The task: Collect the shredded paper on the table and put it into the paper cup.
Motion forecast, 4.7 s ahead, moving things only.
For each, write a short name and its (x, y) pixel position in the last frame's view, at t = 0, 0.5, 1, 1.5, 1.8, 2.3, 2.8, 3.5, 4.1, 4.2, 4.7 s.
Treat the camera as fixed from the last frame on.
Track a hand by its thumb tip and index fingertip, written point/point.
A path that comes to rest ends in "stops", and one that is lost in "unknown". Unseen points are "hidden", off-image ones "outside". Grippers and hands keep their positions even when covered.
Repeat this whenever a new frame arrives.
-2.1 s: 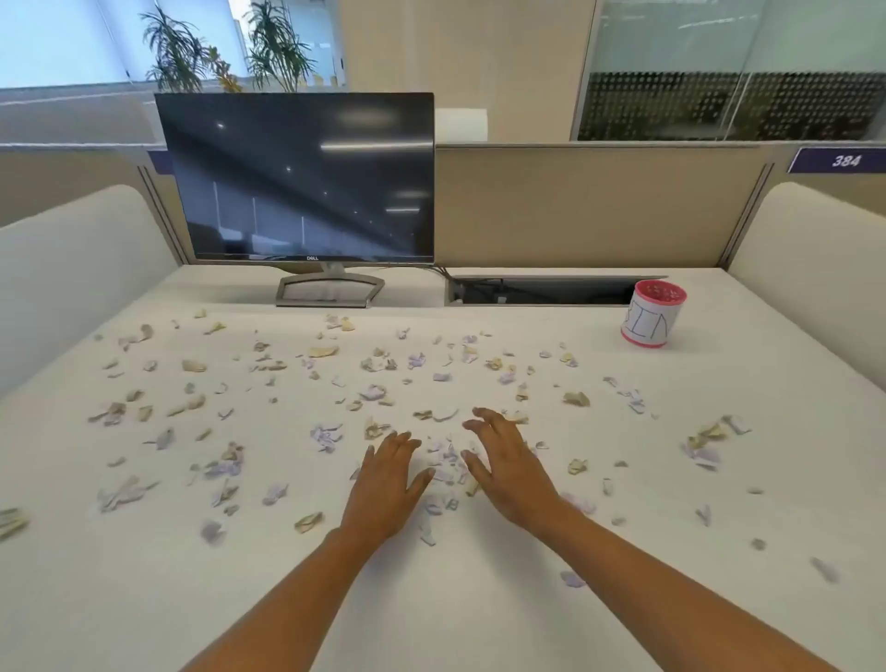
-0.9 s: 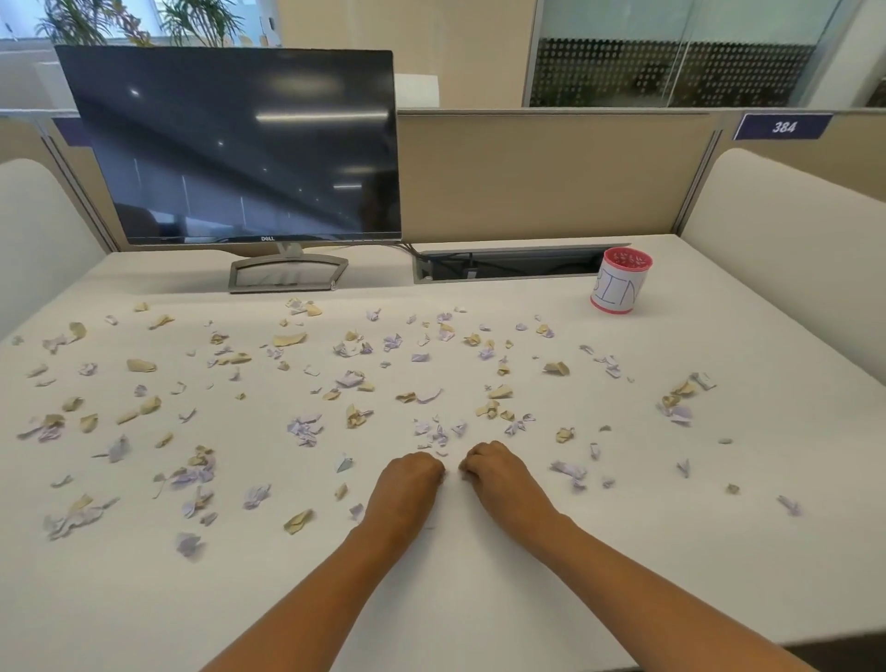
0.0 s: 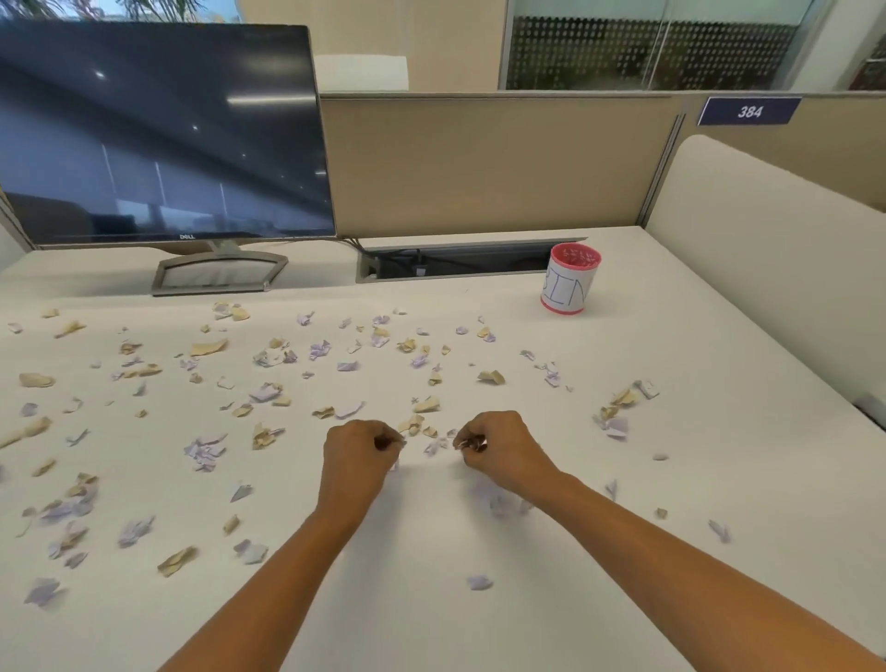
bunch of small lilac paper shreds: (385, 442) (520, 335) (574, 238) hidden hidden hidden hidden hidden hidden hidden hidden
bunch of small lilac paper shreds: (475, 443) (593, 365) (600, 255) (588, 240) hidden hidden hidden hidden hidden hidden hidden
bunch of lilac paper scraps: (551, 374) (551, 374) (551, 374) (551, 374) (551, 374) (551, 374) (555, 384) (564, 352) (573, 240) (571, 259) hidden
left hand: (393, 439)/(401, 443) (531, 337)/(529, 335) (576, 237)/(568, 236) (569, 228)/(563, 232) (554, 251)/(550, 254) (502, 335)/(502, 335) (502, 376)/(474, 349) (496, 374)/(472, 354) stops
right hand: (474, 445)/(457, 442) (585, 369)/(571, 367) (589, 256)/(585, 250) (583, 236)/(578, 234) (583, 259)/(577, 256) (539, 360)/(536, 350) (565, 383)/(539, 365) (566, 345)/(550, 346) (574, 238)/(573, 234) (570, 243)/(572, 236) (526, 270)/(519, 270)

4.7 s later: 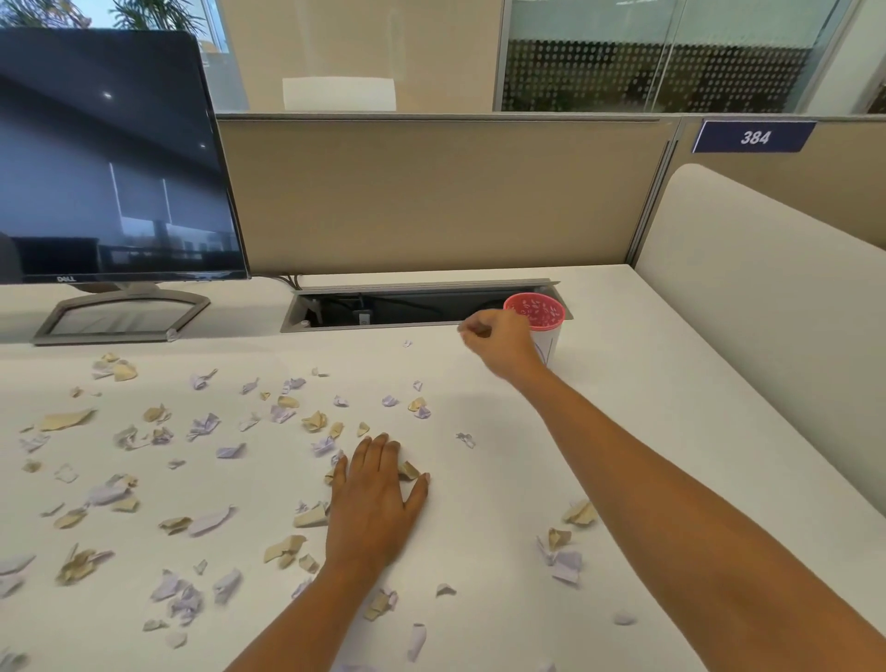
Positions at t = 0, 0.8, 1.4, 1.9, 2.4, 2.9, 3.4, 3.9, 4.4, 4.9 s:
pinch of yellow and lilac paper scraps: (419, 407) (424, 412) (495, 325) (516, 303) hidden hidden hidden hidden hidden hidden
pinch of tiny lilac paper scraps: (390, 400) (390, 400) (390, 400) (390, 400) (390, 400) (390, 400) (394, 412) (460, 438) (478, 434) (521, 312)
right hand: (466, 331)/(459, 328) (435, 411)/(423, 415) (495, 324)/(486, 322) (518, 294)/(515, 294) (404, 352)/(404, 344) (389, 360)/(396, 340) (392, 421)/(389, 413) (465, 448)/(449, 433) (479, 434)/(468, 429) (526, 303)/(516, 301)

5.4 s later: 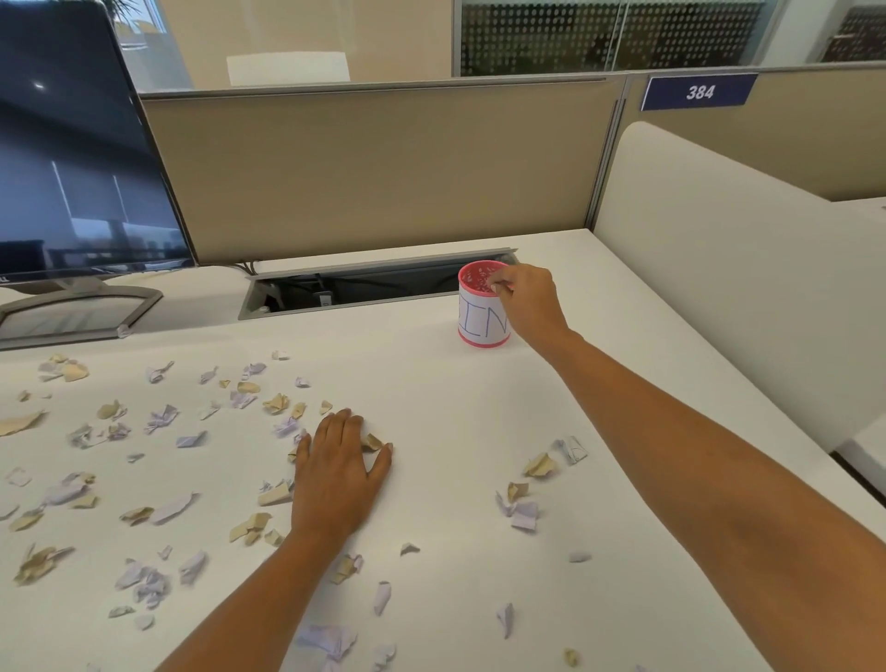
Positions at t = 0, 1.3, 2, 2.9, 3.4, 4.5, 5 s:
bunch of tan and grey paper scraps: (555, 457) (539, 425) (491, 271) hidden hidden hidden hidden
bunch of lilac and brown paper scraps: (519, 507) (519, 507) (519, 507) (519, 507) (516, 504) (485, 282) hidden
left hand: (383, 445)/(359, 425) (449, 454)/(436, 415) stops
right hand: (499, 279)/(493, 276) (542, 429)/(527, 426) (484, 271)/(486, 263) (500, 482)/(485, 477) (521, 501)/(494, 493) (487, 280)/(477, 280) (496, 247)/(487, 248)

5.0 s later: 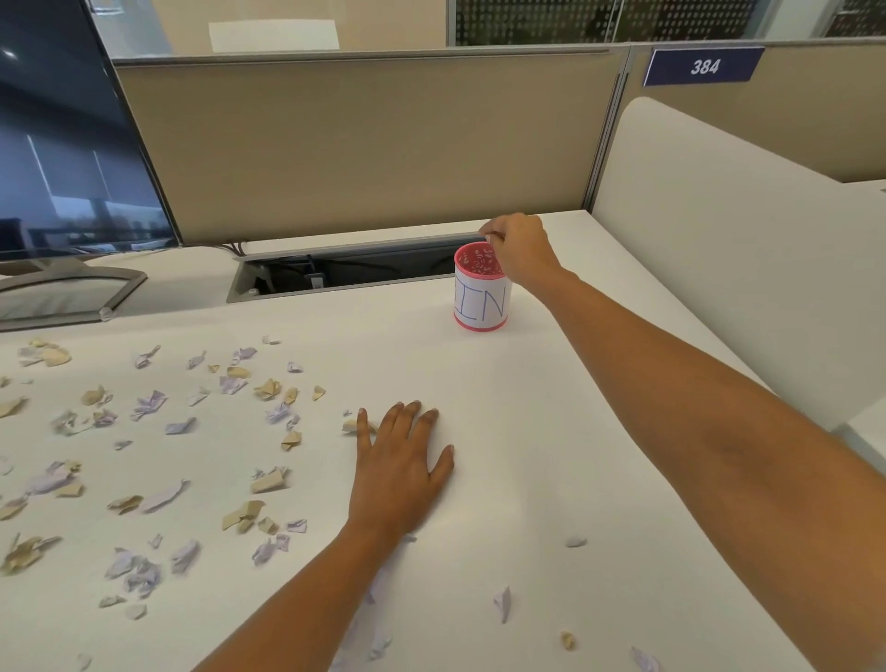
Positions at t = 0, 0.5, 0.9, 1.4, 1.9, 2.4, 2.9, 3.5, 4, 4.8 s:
handful of lilac and tan paper bits: (504, 604) (504, 604) (504, 604) (515, 609) (627, 643) (587, 651) (528, 514) (468, 286) (464, 260) hidden
left hand: (447, 440)/(434, 402) (447, 455)/(430, 420) (441, 461)/(435, 419) (443, 468)/(431, 425) (441, 474)/(429, 430) (442, 476)/(429, 430) (447, 481)/(431, 429) (451, 484)/(434, 448) (448, 480)/(437, 446) (373, 429)/(385, 411)
right hand: (494, 228)/(484, 229) (509, 385)/(498, 383) (556, 495)/(536, 480) (511, 611)/(482, 577) (617, 644)/(594, 584) (613, 669)/(568, 620) (538, 517)/(519, 512) (478, 295)/(464, 294) (468, 251)/(464, 247) (473, 391)/(472, 371)

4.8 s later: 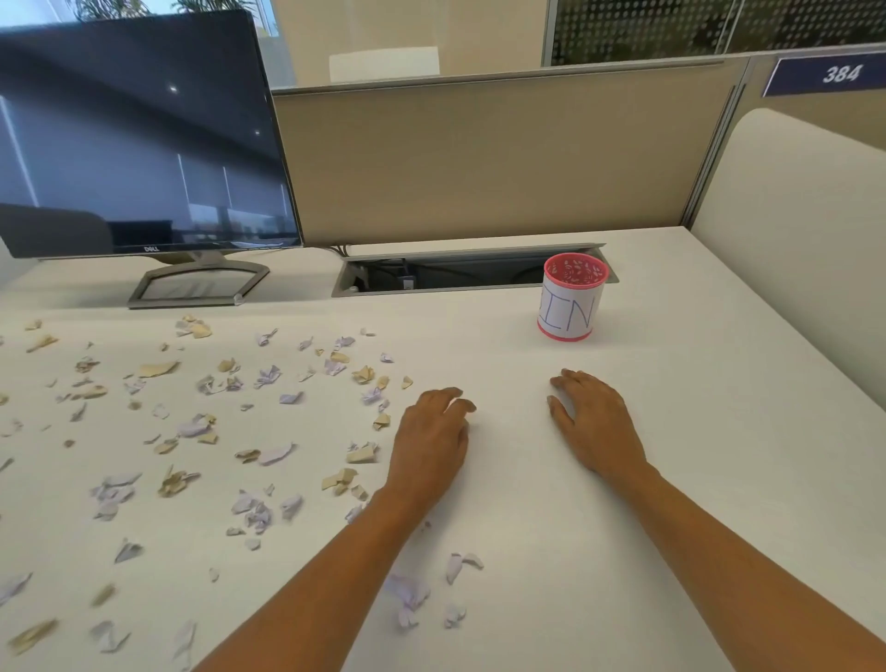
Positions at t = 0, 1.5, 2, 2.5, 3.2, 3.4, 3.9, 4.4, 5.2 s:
crumpled tan paper scrap: hidden (462, 350) (579, 258) hidden hidden hidden hidden hidden hidden
clump of yellow and lilac paper scraps: (371, 387) hidden hidden hidden hidden (429, 398) (440, 398) (455, 389) (569, 269)
left hand: (457, 420)/(468, 405) (457, 350)/(455, 339) (576, 253)/(574, 252) (567, 258)/(568, 240) (453, 378)/(402, 352) (457, 391)/(407, 356) (441, 398)/(453, 391) (452, 386)/(458, 398) (574, 245)/(574, 247)

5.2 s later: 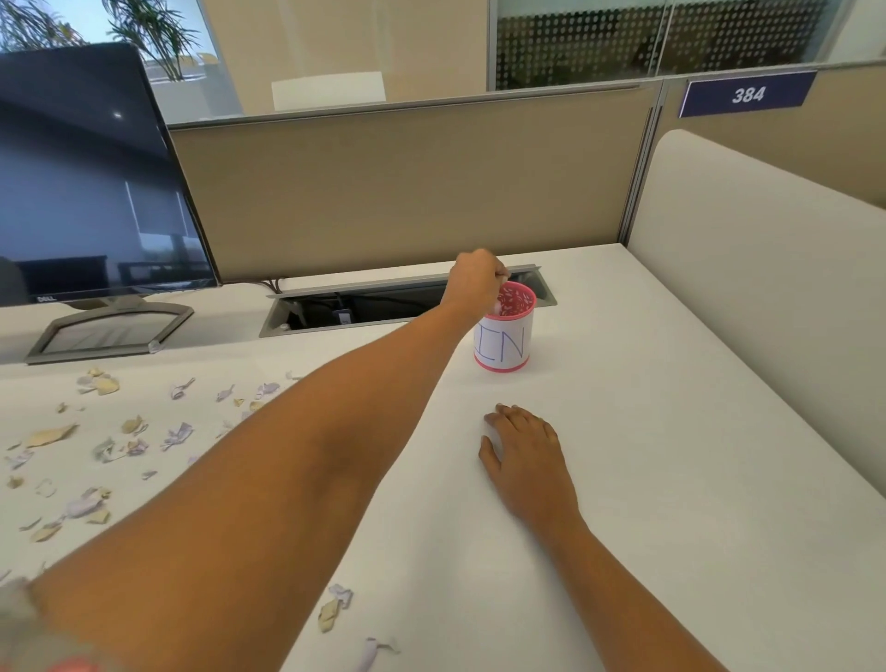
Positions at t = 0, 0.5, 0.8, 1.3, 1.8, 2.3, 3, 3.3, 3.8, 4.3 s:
small yellow and lilac paper scrap pair: (313, 416) (313, 416) (324, 412) (342, 406) (392, 366) (509, 292) hidden hidden hidden hidden
cluster of lilac and cream paper scraps: (254, 415) (254, 415) (254, 415) (254, 415) (254, 415) (254, 415) (254, 415) (248, 411) (262, 413) (303, 406)
left hand: (497, 275)/(500, 276) (430, 347)/(412, 325) (354, 396)/(312, 375) (350, 406)/(354, 383) (408, 361)/(412, 350) (509, 284)/(512, 279) (408, 345)/(394, 325) (317, 390)/(280, 370) (284, 415)/(261, 389) (298, 420)/(315, 421)

